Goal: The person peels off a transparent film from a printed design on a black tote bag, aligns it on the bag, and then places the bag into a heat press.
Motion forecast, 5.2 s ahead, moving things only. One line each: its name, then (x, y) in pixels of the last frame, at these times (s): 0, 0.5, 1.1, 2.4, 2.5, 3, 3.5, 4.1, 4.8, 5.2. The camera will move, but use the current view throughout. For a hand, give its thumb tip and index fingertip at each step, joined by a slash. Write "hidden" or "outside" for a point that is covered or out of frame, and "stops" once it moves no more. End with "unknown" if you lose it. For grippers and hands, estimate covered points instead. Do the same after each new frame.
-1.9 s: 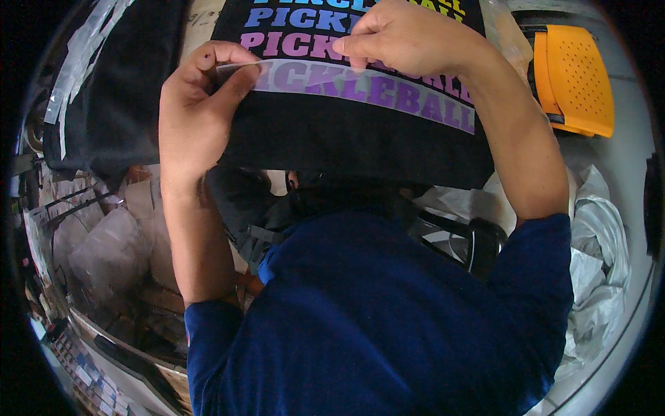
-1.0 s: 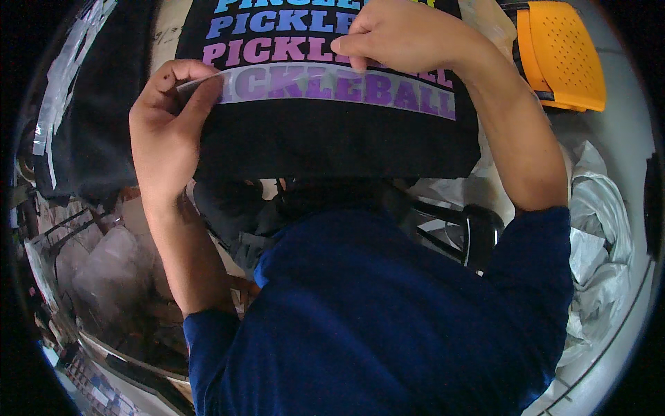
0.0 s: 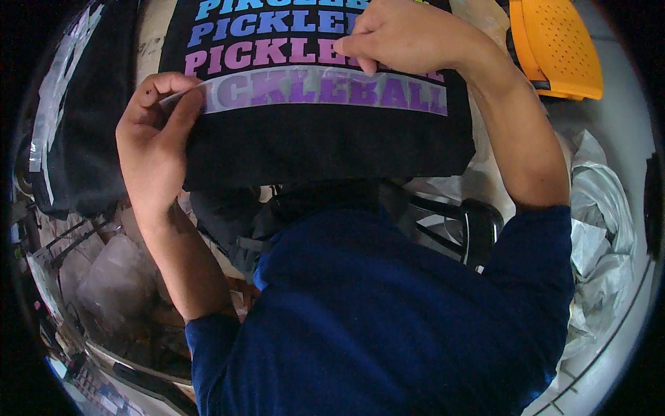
long transparent film strip: (299, 84) (302, 85) (303, 81) (302, 90) (306, 94) (195, 25) (72, 67) stops
small transparent film piece: hidden hidden (435, 106) (435, 106) (435, 106) (435, 101) (422, 100) (426, 100) (440, 105) (450, 101)
left hand: (193, 95)/(192, 82) (193, 96)/(192, 83) (195, 93)/(194, 80) (189, 148)/(190, 134) (186, 157)/(187, 149) (84, 104)/(89, 91) (51, 125)/(39, 119) (193, 89)/(187, 69) (193, 89)/(189, 68) (158, 102)/(152, 87)
right hand: (344, 43)/(385, 72) (368, 54)/(409, 78) (390, 89)/(411, 89) (402, 91)/(413, 82) (405, 89)/(415, 79) (438, 81)/(440, 71) (422, 94)/(425, 84) (427, 93)/(434, 87) (449, 102)/(452, 94) (463, 96)/(468, 90)

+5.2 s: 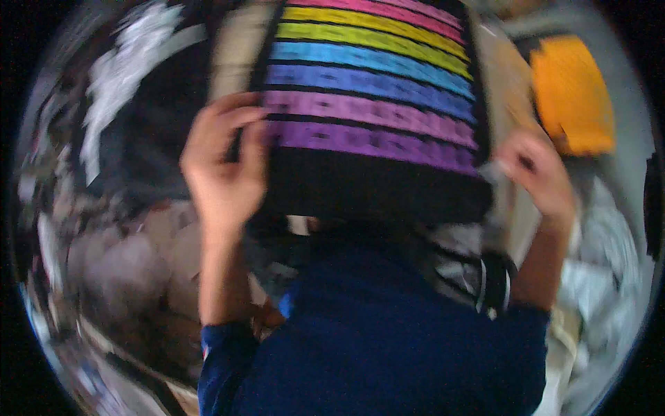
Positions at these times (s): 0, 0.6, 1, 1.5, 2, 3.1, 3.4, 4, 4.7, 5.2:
black tote bag with rainbow PICKLEBALL print: (369, 83) (369, 83) (369, 83) (369, 83) (369, 83) (369, 83) (369, 83) (369, 83) (425, 134) (158, 328)
small transparent film piece: (488, 171) (175, 39) (206, 31) (226, 43) (96, 135) hidden hidden hidden hidden hidden
bunch of clear film strips: (123, 68) (142, 72) (133, 51) (104, 69) (88, 263) hidden hidden hidden hidden hidden
left hand: (254, 125)/(252, 110) (142, 63)/(116, 76) (184, 65)/(157, 51) (123, 90)/(128, 86) (90, 266)/(93, 263) (174, 287)/(181, 286) (189, 330)/(201, 327) (196, 208)/(226, 188) (304, 279)/(322, 293) (188, 351)/(195, 344)
right hand: (499, 166)/(503, 161) (189, 27)/(190, 27) (211, 25)/(216, 26) (231, 33)/(234, 36) (99, 128)/(101, 126) (122, 247)/(127, 242) (120, 212)/(124, 212) unknown

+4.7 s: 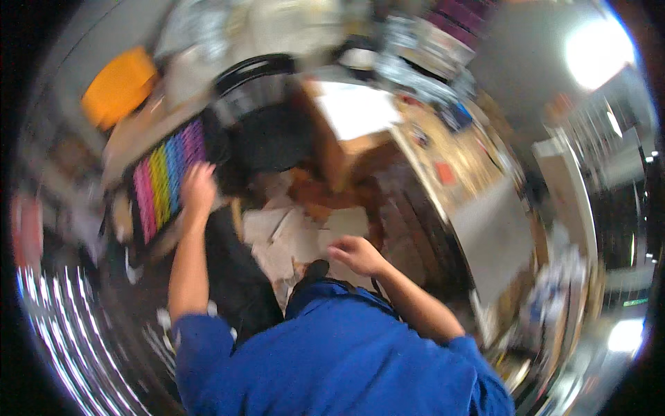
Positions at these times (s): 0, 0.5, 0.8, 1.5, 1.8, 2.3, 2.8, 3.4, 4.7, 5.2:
black tote bag with rainbow PICKLEBALL print: (166, 177) (367, 246) (444, 218) (541, 235) (496, 239) (492, 237) (482, 236) (482, 236) (505, 234) (510, 234)
left hand: (209, 174)/(212, 166) (309, 203)/(313, 205) (388, 178)/(397, 185) (500, 137)/(497, 138) (477, 178)/(466, 176) (467, 176)/(460, 178) (469, 174)/(462, 181) (471, 169)/(459, 178) (453, 208)/(463, 200) (454, 198)/(446, 195)
right hand: (331, 251)/(331, 249) (368, 211)/(369, 186) (440, 196)/(447, 165) (563, 274)/(566, 264) (497, 282)/(492, 281) (499, 280)/(492, 284) (501, 266)/(491, 266) (516, 255)/(509, 254) (483, 291)/(496, 294) (491, 288)/(501, 293)

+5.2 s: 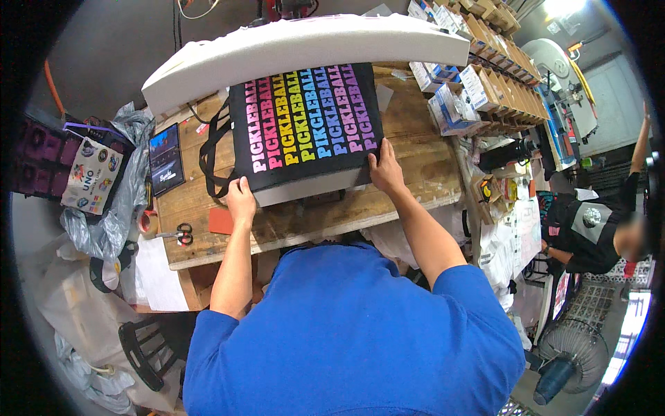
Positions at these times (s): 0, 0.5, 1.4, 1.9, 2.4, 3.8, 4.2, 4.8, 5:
black tote bag with rainbow PICKLEBALL print: (306, 116) (303, 123) (303, 129) (213, 139) stops
red and white heat press top with handle: (306, 44) (306, 44) (306, 44) (306, 44) (306, 44) hidden (266, 103) (248, 99) (283, 98)
left hand: (242, 177)/(240, 180) (233, 176)/(235, 178) (250, 202)/(250, 199) (252, 212)/(249, 201) (232, 261)/(230, 254) (261, 213)/(260, 210) (269, 213)/(270, 213) (275, 226)/(277, 225) (224, 206)/(221, 209)
right hand: (371, 155)/(387, 139) (372, 153)/(387, 139) (352, 117)/(367, 100) outside/(500, 0) (375, 113)/(372, 113) unknown

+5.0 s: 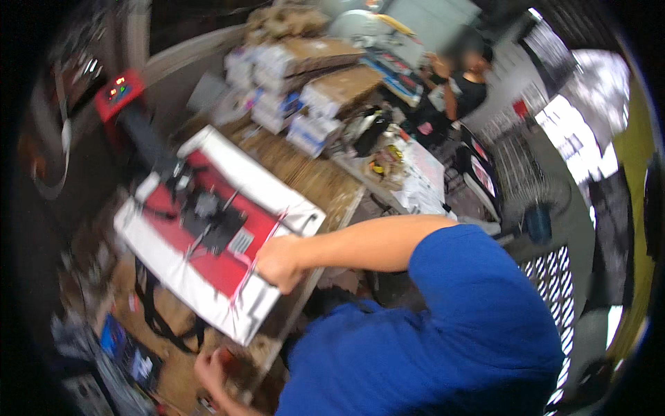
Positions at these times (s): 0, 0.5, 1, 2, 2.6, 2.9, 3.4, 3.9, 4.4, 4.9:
red and white heat press top with handle: (216, 227) (223, 220) (219, 213) (219, 217) (219, 216) (213, 221) (219, 212) (214, 219) (212, 227) (215, 229)
left hand: (214, 350)/(213, 354) (597, 297)/(576, 312) (497, 196)/(484, 199) (352, 221)/(347, 210) (325, 200)/(316, 193) (342, 181)/(332, 185) (353, 181)/(349, 179) (333, 193)/(331, 186) (342, 193)/(336, 184) (356, 178)/(352, 166)
right hand: (288, 281)/(285, 274) (260, 277)/(264, 274) (254, 275)/(259, 271) (247, 292)/(248, 283) (258, 302)/(253, 293) (262, 310)/(254, 300) (278, 294)/(269, 282) (276, 289)/(261, 272) (276, 294)/(264, 265) (279, 286)/(276, 263)

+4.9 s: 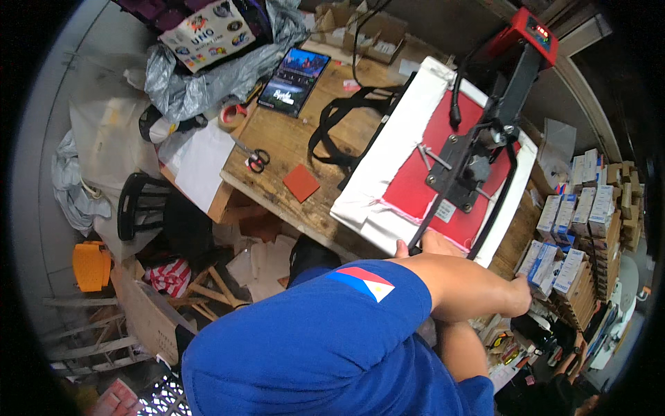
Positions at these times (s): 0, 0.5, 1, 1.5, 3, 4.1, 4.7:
black tote bag with rainbow PICKLEBALL print: (351, 130) (351, 130) (351, 130) (351, 130) (351, 130) (416, 253) outside
red and white heat press top with handle: (447, 172) (446, 187) (443, 160) (444, 172) (474, 204) (474, 204) hidden
left hand: (500, 312)/(511, 306) (459, 93)/(461, 94) (282, 62)/(283, 53) (251, 105)/(251, 99) (271, 115)/(268, 112) (351, 227)/(358, 210) outside
right hand: (401, 251)/(425, 246) (412, 270)/(429, 276) (427, 306)/(442, 283) (479, 334)/(525, 321) (383, 287)/(375, 285) (456, 296)/(454, 295) (191, 408)/(192, 411)

